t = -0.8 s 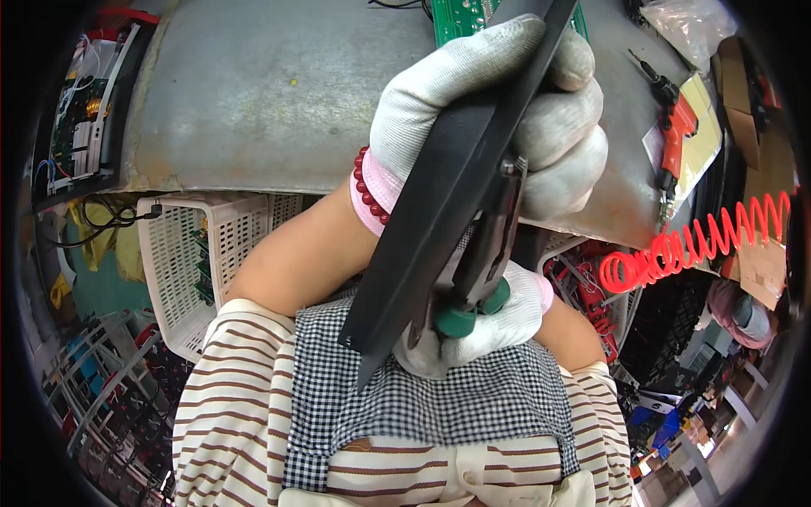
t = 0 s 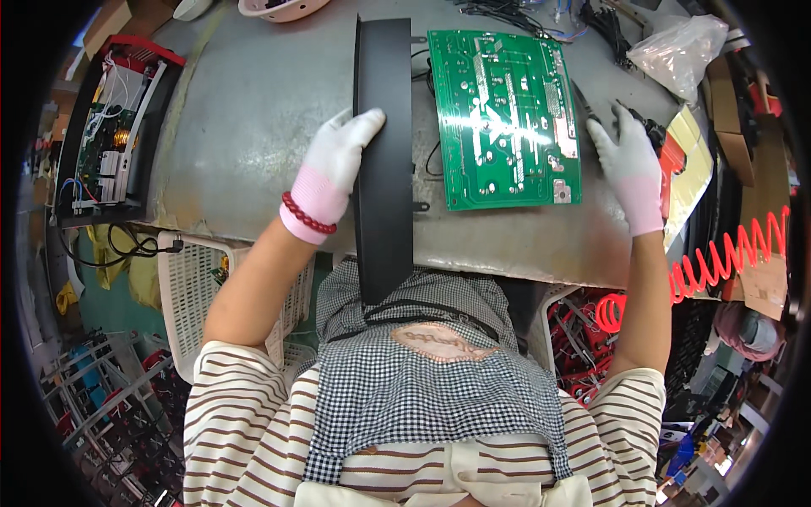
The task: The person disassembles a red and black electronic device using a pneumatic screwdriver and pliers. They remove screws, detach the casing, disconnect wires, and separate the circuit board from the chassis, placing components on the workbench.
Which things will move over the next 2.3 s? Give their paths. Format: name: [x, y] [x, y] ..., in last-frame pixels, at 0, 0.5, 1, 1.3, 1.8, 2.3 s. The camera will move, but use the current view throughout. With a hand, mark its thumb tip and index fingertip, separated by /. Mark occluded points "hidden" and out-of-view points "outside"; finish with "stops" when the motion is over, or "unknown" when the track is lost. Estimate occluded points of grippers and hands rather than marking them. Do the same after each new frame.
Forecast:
black metal panel: [384, 158] [405, 130] [387, 127] stops
green-handled pliers: [590, 117] [594, 142] stops
left hand: [375, 109]/[388, 121] [411, 100]/[418, 104] outside [666, 282]/[634, 262] [700, 337]/[693, 302] outside
right hand: [595, 118]/[619, 107] [570, 163]/[577, 146] [654, 191]/[671, 191] stops

